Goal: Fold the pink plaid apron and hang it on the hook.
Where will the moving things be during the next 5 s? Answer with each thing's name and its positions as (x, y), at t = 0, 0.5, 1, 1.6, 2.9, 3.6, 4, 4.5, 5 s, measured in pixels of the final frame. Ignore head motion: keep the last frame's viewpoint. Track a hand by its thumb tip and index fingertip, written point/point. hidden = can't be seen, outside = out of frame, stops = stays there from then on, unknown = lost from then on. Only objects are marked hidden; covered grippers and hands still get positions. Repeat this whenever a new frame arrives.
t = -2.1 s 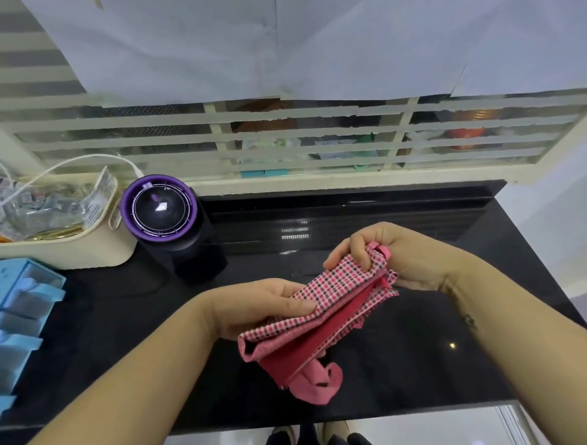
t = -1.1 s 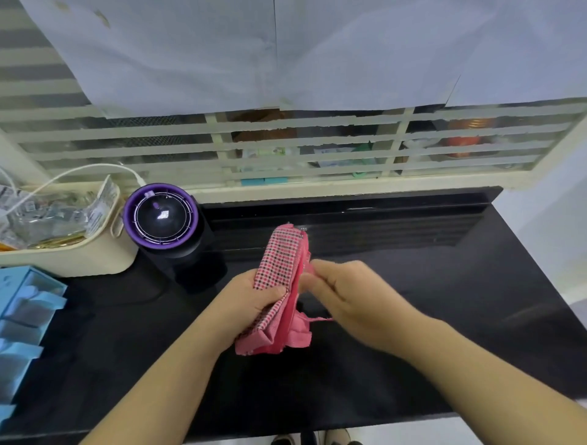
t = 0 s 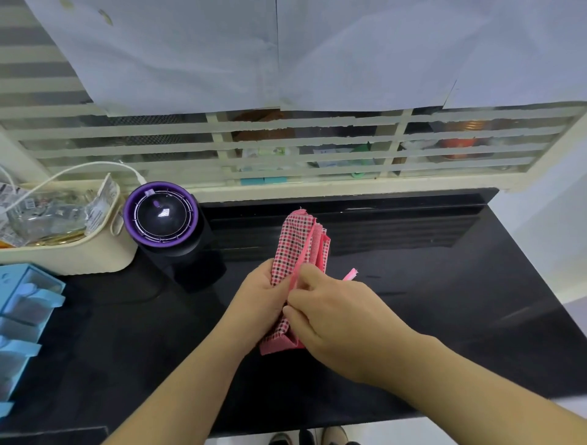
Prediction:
pink plaid apron: (292, 271) (290, 281) (293, 280) (304, 335) (328, 303) (312, 279) (321, 292) (308, 333) (324, 303)
left hand: (305, 267)/(308, 264) (283, 270)/(300, 263) (295, 267)/(307, 251) (311, 322)/(328, 304) (314, 293)/(320, 287) (297, 280)/(289, 271) (253, 270)/(253, 287) (309, 260)/(322, 273) (236, 259)/(238, 246)
right hand: (284, 297)/(302, 321) (288, 302)/(303, 323) (290, 304)/(315, 319) (355, 230)/(355, 246) (305, 265)/(323, 282) (325, 270)/(313, 283) (328, 278)/(339, 298) (310, 327)/(323, 335) (329, 301)/(342, 319)

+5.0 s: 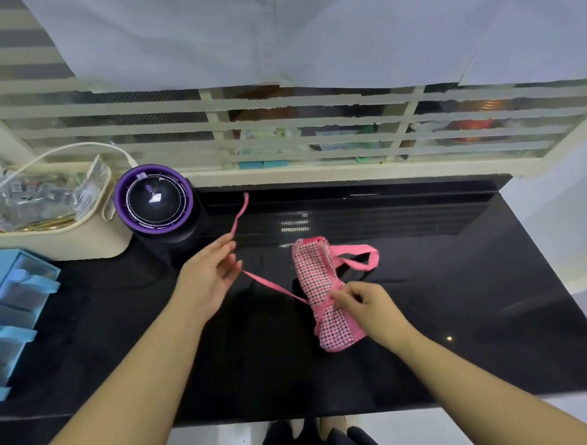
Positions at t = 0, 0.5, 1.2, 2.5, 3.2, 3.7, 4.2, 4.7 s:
pink plaid apron: (324, 294) (302, 341) (299, 337) (314, 334) (314, 323) (307, 318) (308, 311) (313, 318)
left hand: (232, 247)/(235, 234) (279, 221)/(289, 214) (302, 203)/(313, 204) (347, 302)/(327, 316) (333, 313)/(335, 305) (316, 288)/(321, 306) (311, 284)/(323, 299) (315, 297)/(324, 304)
right hand: (330, 292)/(343, 310) (311, 330)/(320, 329) (303, 318)/(315, 330) (315, 300)/(311, 298) (315, 289)/(336, 295) (321, 293)/(310, 286) (313, 331)/(317, 334) (324, 290)/(314, 295)

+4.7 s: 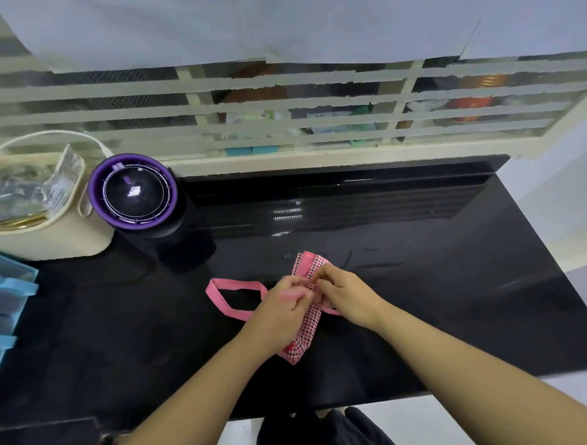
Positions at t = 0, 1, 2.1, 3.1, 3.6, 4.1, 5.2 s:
pink plaid apron: (309, 312) (301, 312) (313, 336) (324, 335) (324, 340) (319, 332) (354, 274)
left hand: (311, 291)/(320, 297) (273, 306)/(277, 320) (319, 307)/(325, 314) (318, 318)/(331, 310) (329, 320)/(326, 319) (296, 325)/(296, 317) (204, 198)/(207, 220)
right hand: (319, 282)/(310, 288) (346, 276)/(342, 290) (318, 279)/(299, 274) (324, 314)/(315, 309) (323, 320)/(320, 327) (348, 315)/(353, 319) (333, 246)/(327, 255)

